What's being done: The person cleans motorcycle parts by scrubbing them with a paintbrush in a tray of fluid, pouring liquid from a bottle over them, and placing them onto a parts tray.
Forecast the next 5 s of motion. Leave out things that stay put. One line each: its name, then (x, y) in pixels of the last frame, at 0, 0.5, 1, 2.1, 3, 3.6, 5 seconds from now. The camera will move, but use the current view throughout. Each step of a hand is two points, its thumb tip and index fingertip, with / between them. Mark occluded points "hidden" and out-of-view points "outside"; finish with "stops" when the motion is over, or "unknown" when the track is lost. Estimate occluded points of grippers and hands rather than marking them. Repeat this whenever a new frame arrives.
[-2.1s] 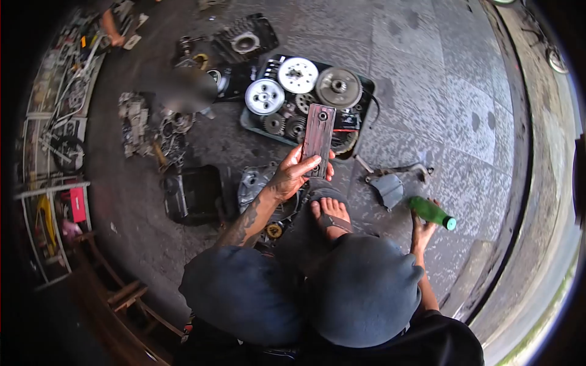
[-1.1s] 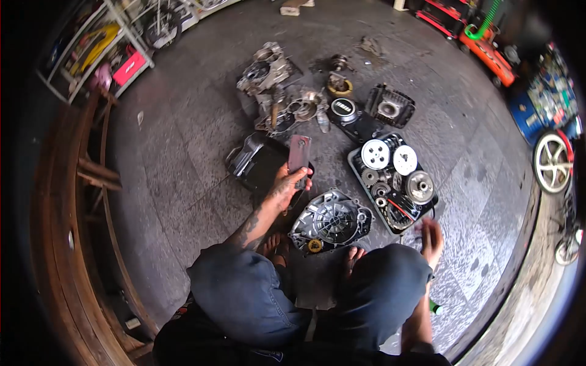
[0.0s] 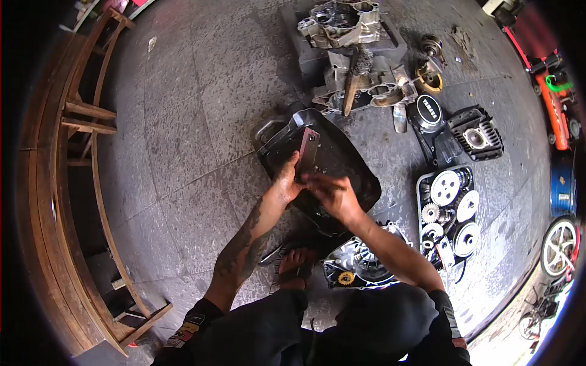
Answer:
red and black rectangular cover plate: (308, 154) (307, 155) (298, 154) (309, 167) (306, 160) (295, 155) (310, 153)
wooden-handled paintbrush: (322, 184) (317, 186) (328, 186) (340, 158) (347, 156) (330, 178) (328, 188)
left hand: (295, 151)/(309, 153) (298, 151)/(311, 153) (286, 150)/(303, 154) (296, 160)/(312, 166) (292, 154)/(306, 156) (283, 150)/(297, 152) (293, 148)/(310, 151)
right hand: (313, 186)/(307, 175) (312, 184)/(307, 173) (337, 191)/(331, 183) (327, 151)/(323, 142) (330, 159)/(326, 147) (335, 185)/(330, 178) (319, 181)/(312, 171)

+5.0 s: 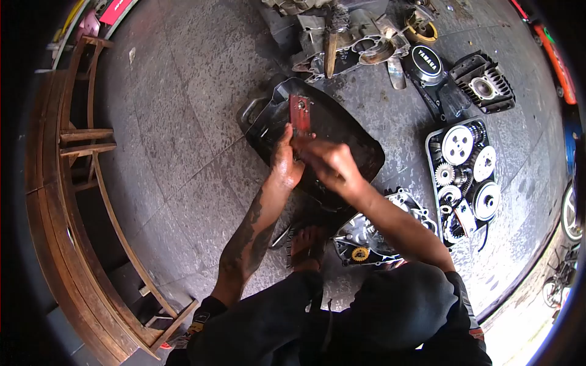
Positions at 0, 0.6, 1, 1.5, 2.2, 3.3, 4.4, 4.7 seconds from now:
red and black rectangular cover plate: (300, 125) (297, 134) (302, 132) (301, 140) (295, 135) (303, 132) (294, 136) (295, 132)
wooden-handled paintbrush: (318, 160) (316, 148) (316, 151) (322, 134) (313, 157) (326, 154) (307, 180) (309, 174)
left hand: (281, 124)/(301, 124) (279, 128)/(300, 131) (287, 125)/(308, 129) (280, 131)/(307, 134) (276, 132)/(299, 132) (294, 133)/(301, 131) (263, 126)/(304, 130) (266, 122)/(304, 127)
right hand: (310, 155)/(300, 144) (310, 155)/(303, 145) (307, 146)/(301, 138) (311, 130)/(304, 116) (305, 158)/(297, 149) (310, 153)/(305, 142) (302, 168)/(292, 154) (300, 165)/(291, 156)

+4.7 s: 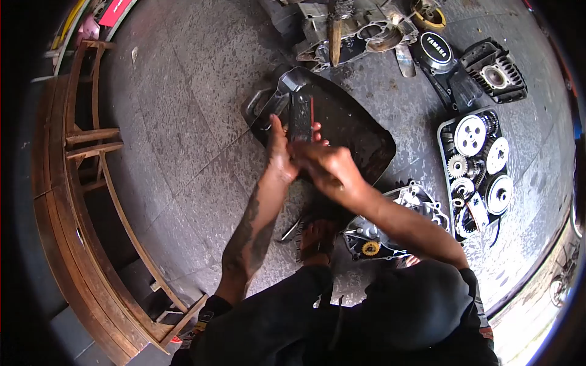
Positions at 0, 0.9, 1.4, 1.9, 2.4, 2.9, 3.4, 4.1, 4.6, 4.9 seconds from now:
red and black rectangular cover plate: (301, 124) (296, 134) (298, 131) (295, 122) (310, 133) (304, 128) (309, 136) (300, 133) (312, 134) (310, 138)
wooden-handled paintbrush: (317, 167) (320, 175) (324, 151) (334, 147) (326, 119) (350, 110) (334, 118) (320, 173) (350, 106) (344, 120)
left hand: (271, 114)/(311, 118) (281, 119)/(303, 123) (278, 120)/(300, 120) (282, 114)/(301, 114) (294, 116)/(319, 122) (287, 107)/(309, 115) (285, 115)/(315, 120) (286, 119)/(307, 125) (295, 118)/(316, 127) (296, 123)/(314, 129)
right hand: (307, 158)/(297, 149) (314, 172)/(293, 156) (317, 146)/(304, 133) (315, 142)/(308, 131) (320, 117)/(313, 105) (332, 107)/(324, 94) (335, 114)/(324, 100) (311, 157)/(303, 146) (335, 105)/(328, 94) (324, 126)/(318, 116)

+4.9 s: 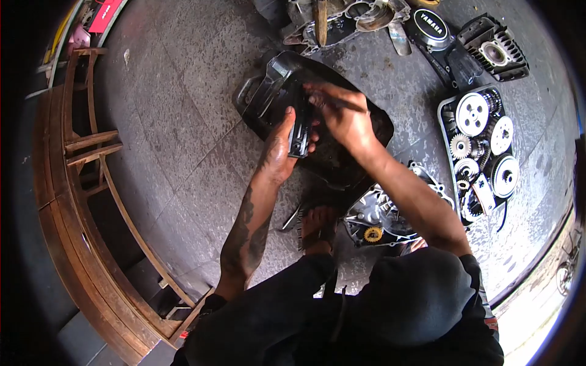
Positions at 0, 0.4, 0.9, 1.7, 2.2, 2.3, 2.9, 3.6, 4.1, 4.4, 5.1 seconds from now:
red and black rectangular cover plate: (301, 123) (285, 112) (291, 127) (295, 118) (282, 109) (285, 106) (278, 119) (292, 112) (270, 109) (273, 121) (289, 107)
wooden-handled paintbrush: (335, 101) (347, 120) (332, 133) (336, 108) (336, 130) (323, 146) (320, 163) (328, 109) (329, 141) (336, 160) hidden
left hand: (285, 108)/(305, 113) (268, 101)/(292, 97) (268, 104)/(296, 105) (274, 95)/(299, 96) (265, 88)/(283, 89) (268, 87)/(286, 90) (253, 100)/(279, 100) (268, 93)/(295, 88) (243, 94)/(267, 81) (258, 101)/(268, 88) (288, 84)/(292, 85)
right hand: (314, 108)/(307, 98) (316, 122)/(310, 107) (304, 138)/(294, 127) (317, 104)/(310, 90) (306, 126)/(297, 114) (303, 143)/(292, 131) (307, 155)/(292, 145) (308, 106)/(297, 90) (332, 134)/(315, 124) (346, 166)/(331, 155) (450, 317)/(453, 313)

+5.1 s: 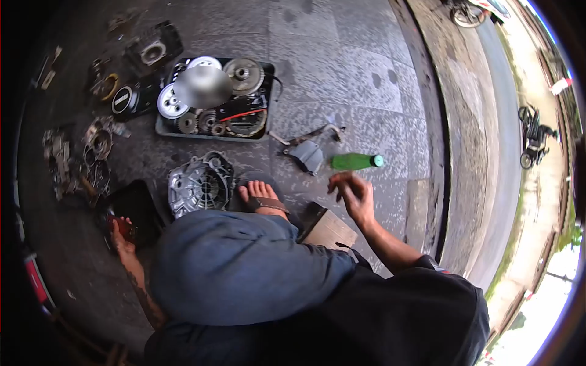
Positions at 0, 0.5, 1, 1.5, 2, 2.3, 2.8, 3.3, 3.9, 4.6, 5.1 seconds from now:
red and black rectangular cover plate: (123, 229) (108, 228) (107, 224) (119, 221) (128, 222) (129, 221) (126, 224) (124, 225) stops
green plastic bottle: (355, 162) (350, 161) (220, 130) (114, 203) (105, 196) (101, 197) (104, 191) (106, 199) (119, 201) (124, 195) (128, 202)
left hand: (108, 222)/(115, 218) (99, 221)/(105, 220) (97, 225)/(100, 212) (105, 234)/(110, 210) (113, 227)/(118, 209) (115, 226)/(120, 209) (112, 229)/(116, 211) (110, 229)/(113, 211) stops
right hand: (338, 187)/(332, 182) (339, 171)/(355, 157) (256, 157)/(240, 114) (118, 195)/(101, 182) (102, 196)/(90, 186) (99, 195)/(85, 187) (101, 190)/(89, 182) (103, 197)/(92, 188) (115, 196)/(102, 190) (119, 192)/(107, 186) (125, 198)/(111, 192)

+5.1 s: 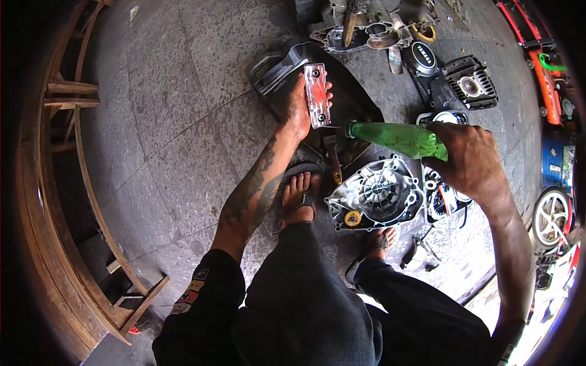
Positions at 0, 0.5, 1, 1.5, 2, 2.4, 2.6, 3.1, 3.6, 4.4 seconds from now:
red and black rectangular cover plate: (317, 95) (321, 99) (321, 102) (317, 96) (323, 99) (324, 99) (323, 95) (317, 89) (316, 90) (332, 99)
green plastic bottle: (401, 139) (410, 114) (414, 106) (409, 124) (410, 103) (406, 110) (406, 117) (411, 121) (408, 125) (408, 106)
left hand: (301, 72)/(324, 72) (319, 81)/(320, 78) (293, 73)/(329, 77) (284, 69)/(323, 71) (292, 70)/(330, 73) (299, 70)/(332, 73) (298, 67)/(329, 68) (285, 66)/(317, 64) (277, 71)/(309, 66) (317, 75)/(324, 72)
right hand: (434, 160)/(432, 130) (443, 139)/(445, 114) (450, 129)/(452, 103) (442, 146)/(442, 118) (445, 128)/(446, 99) (442, 133)/(443, 107) (440, 139)/(442, 116) (439, 142)/(441, 118) (436, 143)/(438, 120) (442, 130)/(443, 104)

